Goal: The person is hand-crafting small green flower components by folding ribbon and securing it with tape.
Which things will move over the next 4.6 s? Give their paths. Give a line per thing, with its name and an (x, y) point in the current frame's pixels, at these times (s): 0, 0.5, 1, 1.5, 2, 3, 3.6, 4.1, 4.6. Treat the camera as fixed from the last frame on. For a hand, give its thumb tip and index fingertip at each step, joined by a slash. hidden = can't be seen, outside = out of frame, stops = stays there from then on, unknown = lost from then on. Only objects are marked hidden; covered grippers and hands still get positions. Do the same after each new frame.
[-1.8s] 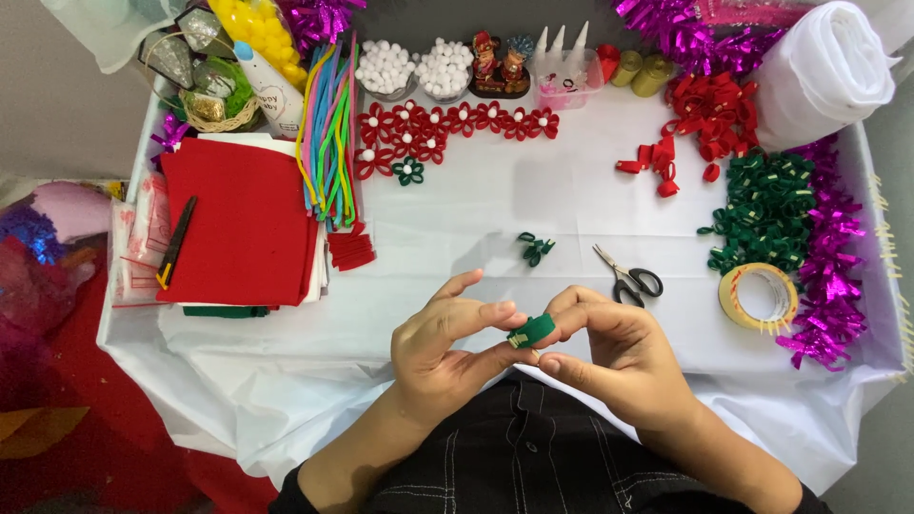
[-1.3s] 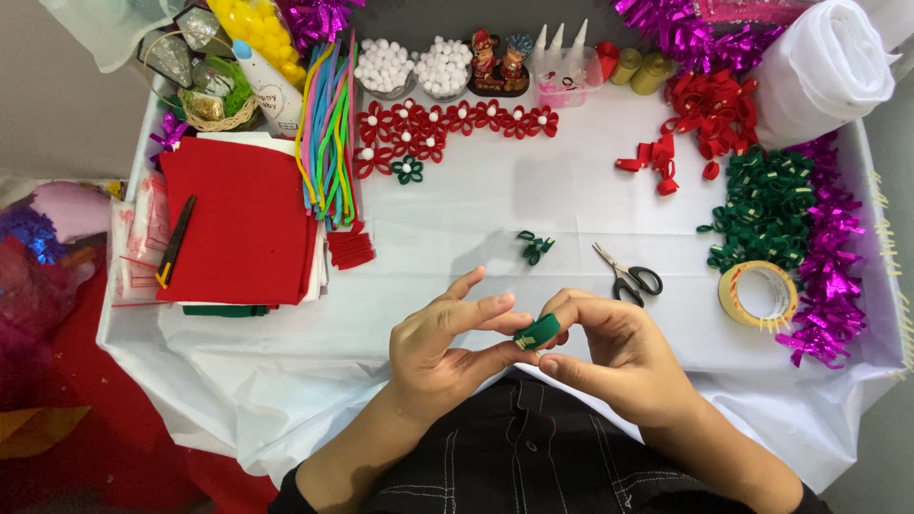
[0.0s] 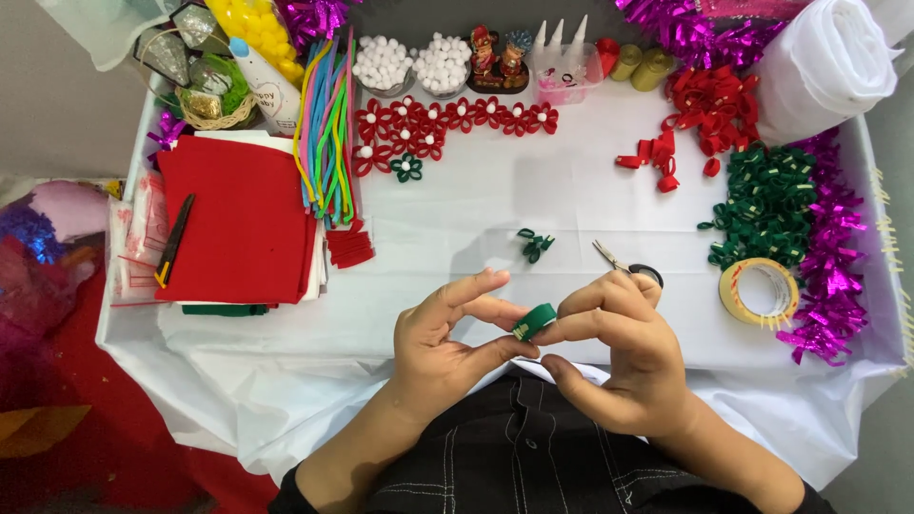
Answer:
green ribbon loop bundle: (534, 323) (535, 326) (535, 323) (528, 316) (529, 319) (533, 320) (538, 322) (537, 339) (540, 344)
left hand: (533, 348)/(503, 277) (535, 350)/(505, 277) (533, 354)/(514, 310) (530, 346)/(495, 271) (534, 350)/(493, 274) (538, 347)/(500, 277) (539, 342)/(504, 281) (534, 344)/(520, 311) (534, 339)/(523, 321)
right hand: (544, 359)/(539, 345) (541, 359)/(549, 354) (540, 361)/(551, 357) (561, 353)/(558, 356) (539, 347)/(546, 348) (546, 342)/(553, 351) (585, 343)/(588, 352) (559, 337)/(560, 346) (554, 334)/(552, 342)

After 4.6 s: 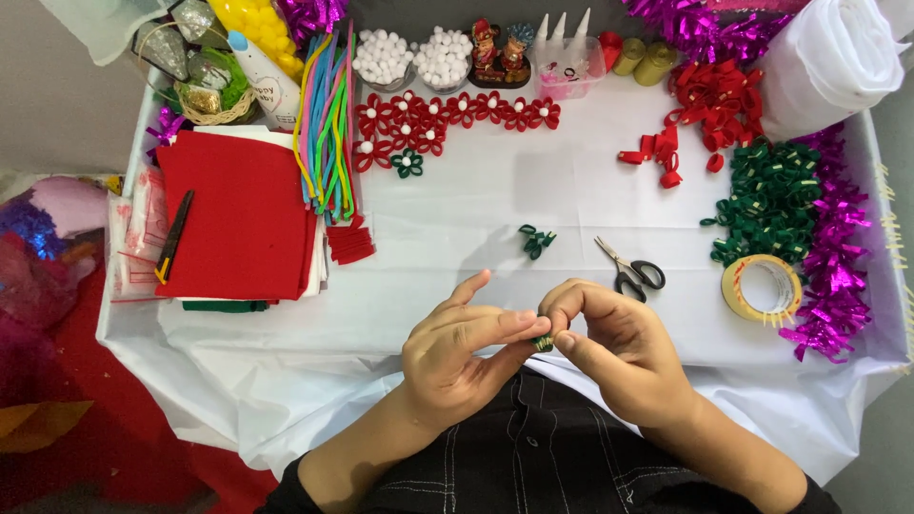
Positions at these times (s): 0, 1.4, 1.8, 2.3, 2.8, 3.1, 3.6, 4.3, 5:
green ribbon loop bundle: (543, 341) (545, 355) (509, 337) (499, 343) (454, 352) (457, 345) (448, 314) (460, 320) (536, 376)
small green ribbon loop: (547, 238) (547, 238) (547, 238) (554, 244) (563, 241) (562, 249) (566, 277) (588, 310) (557, 372)
left hand: (537, 336)/(526, 318) (551, 357)/(543, 328) (520, 346)/(492, 301) (511, 354)/(466, 297) (442, 389)/(454, 252) (449, 380)/(453, 250) (424, 334)/(468, 240) (443, 342)/(474, 245) (550, 401)/(510, 301)
right hand: (557, 331)/(554, 339) (551, 365)/(565, 323) (570, 250)/(582, 240) (556, 254)/(556, 241) (566, 250)/(564, 231) (577, 243)/(558, 231) (575, 283)/(577, 258) (586, 298)/(587, 287) (557, 361)/(560, 338)

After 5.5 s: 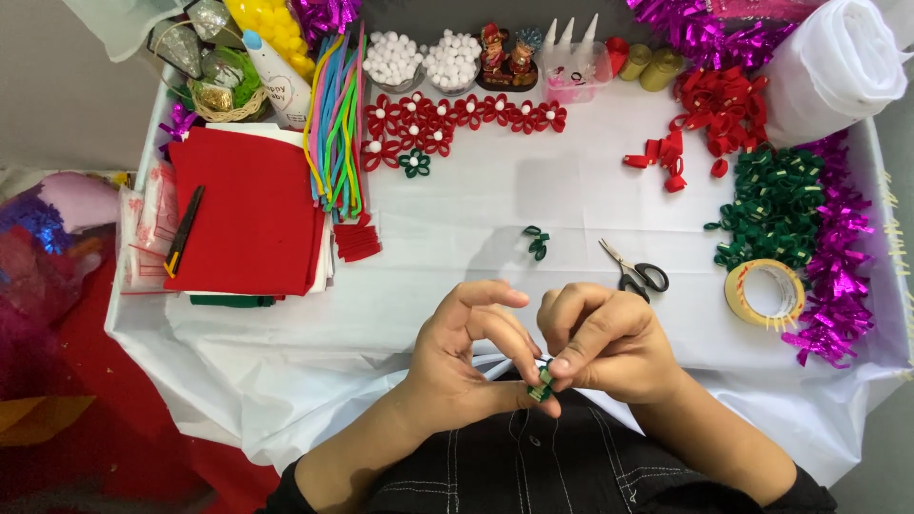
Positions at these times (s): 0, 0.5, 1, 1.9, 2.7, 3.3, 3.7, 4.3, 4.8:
green ribbon loop bundle: (541, 387) (542, 386) (542, 386) (532, 345) (537, 311) (545, 333) (545, 339) stops
left hand: (550, 406)/(522, 301) (546, 396)/(515, 295) (546, 394)/(511, 302) (555, 361)/(509, 277) (544, 343)/(535, 288) (540, 345)/(528, 317) (542, 349)/(529, 329) (546, 349)/(537, 336) (554, 345)/(539, 338)
right hand: (556, 386)/(559, 373) (556, 385)/(557, 376) (556, 383)/(551, 373) (547, 349)/(533, 337) (545, 324)/(552, 298) (541, 357)/(556, 322) (543, 364)/(557, 328) (549, 354)/(568, 343) (549, 348)/(576, 356)

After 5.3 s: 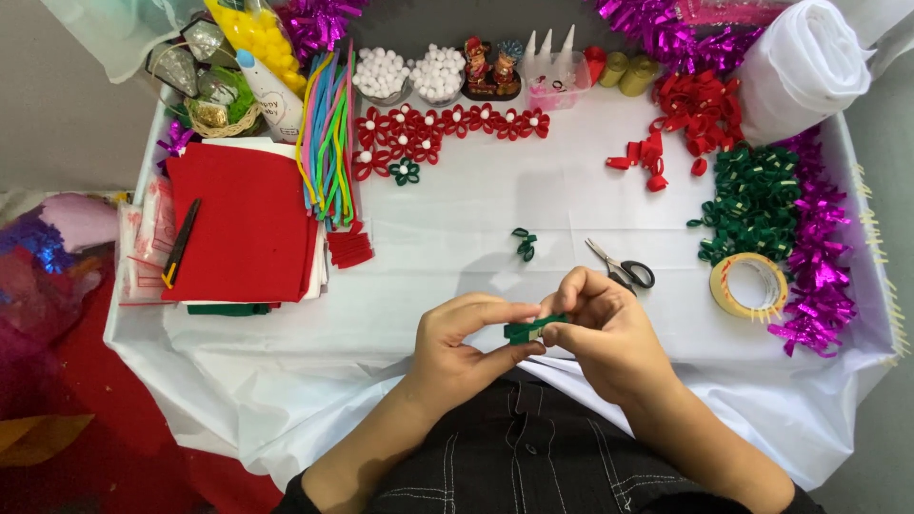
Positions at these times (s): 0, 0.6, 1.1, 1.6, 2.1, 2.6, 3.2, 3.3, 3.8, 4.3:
green ribbon loop bundle: (533, 330) (497, 316) (446, 299) (435, 302) (487, 288) (498, 286) stops
left hand: (542, 342)/(534, 305) (506, 329)/(501, 310) (454, 310)/(447, 293) (443, 310)/(435, 293) (488, 300)/(488, 284) (497, 300)/(496, 275) (468, 288)/(454, 264) (456, 282)/(450, 266) (420, 284)/(426, 272) (431, 278)/(428, 272)
right hand: (539, 331)/(567, 308) (619, 289)/(635, 272) (827, 313)/(830, 318) (805, 322)/(820, 332) (805, 317)/(818, 330) (809, 326)/(817, 331) (891, 325)/(906, 312) (899, 330)/(911, 317) (791, 330)/(787, 337) (772, 312)/(770, 325)

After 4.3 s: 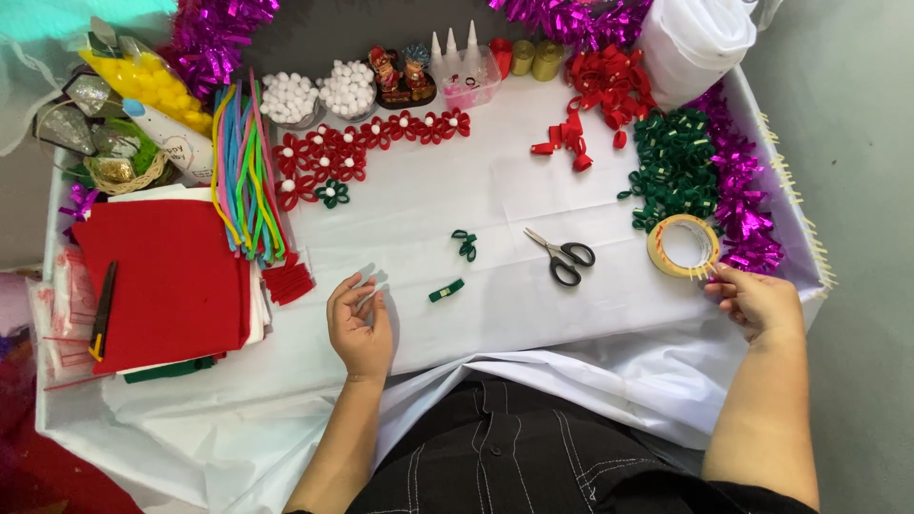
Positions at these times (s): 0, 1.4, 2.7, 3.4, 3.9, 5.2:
small black-handled scissors: (558, 256) (558, 256) (507, 353) (507, 353) (505, 355) (570, 258)
small strip of tape: (710, 271) (478, 305) (451, 302) (456, 307) (457, 309) (478, 284)
left hand: (377, 294)/(371, 289) (472, 307)/(472, 310) (439, 310)/(434, 322) (445, 311)/(439, 323) (446, 311)/(440, 323) (430, 308)/(447, 311)
right hand: (713, 264)/(714, 276) (533, 298)/(519, 274) (501, 387)/(533, 379) (500, 382)/(535, 375) (500, 384)/(535, 380) (566, 280)/(584, 257)

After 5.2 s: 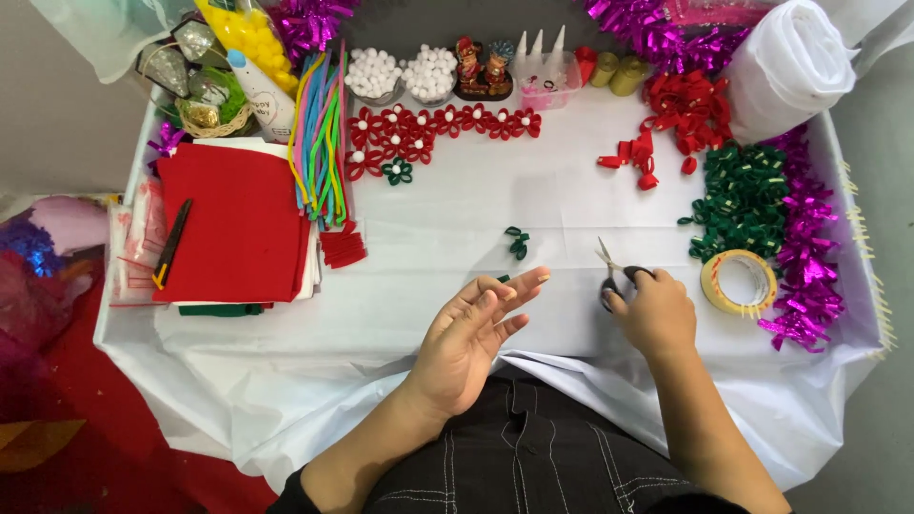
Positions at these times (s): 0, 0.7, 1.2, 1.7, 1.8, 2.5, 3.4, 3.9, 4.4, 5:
green ribbon loop bundle: (503, 278) (503, 278) (503, 278) (503, 278) (503, 278) (498, 283) (510, 344) (513, 352) (503, 344) (503, 346)
small strip of tape: (543, 278) (563, 285) (566, 298) hidden hidden hidden hidden hidden hidden hidden
left hand: (493, 294)/(507, 300) (524, 336)/(530, 281) (528, 344)/(531, 288) (515, 330)/(503, 265) (489, 301)/(469, 248) (491, 309)/(464, 254) (522, 358)/(484, 287) (524, 352)/(495, 306) (517, 348)/(490, 303) (515, 342)/(497, 309)
right hand: (609, 296)/(630, 277) (565, 302)/(575, 287) (562, 304)/(572, 305) (570, 304)/(576, 311) (545, 287)/(549, 281) (506, 295)/(511, 258) (535, 363)/(567, 284) (538, 354)/(587, 274) (566, 354)/(565, 350) (534, 334)/(538, 340)

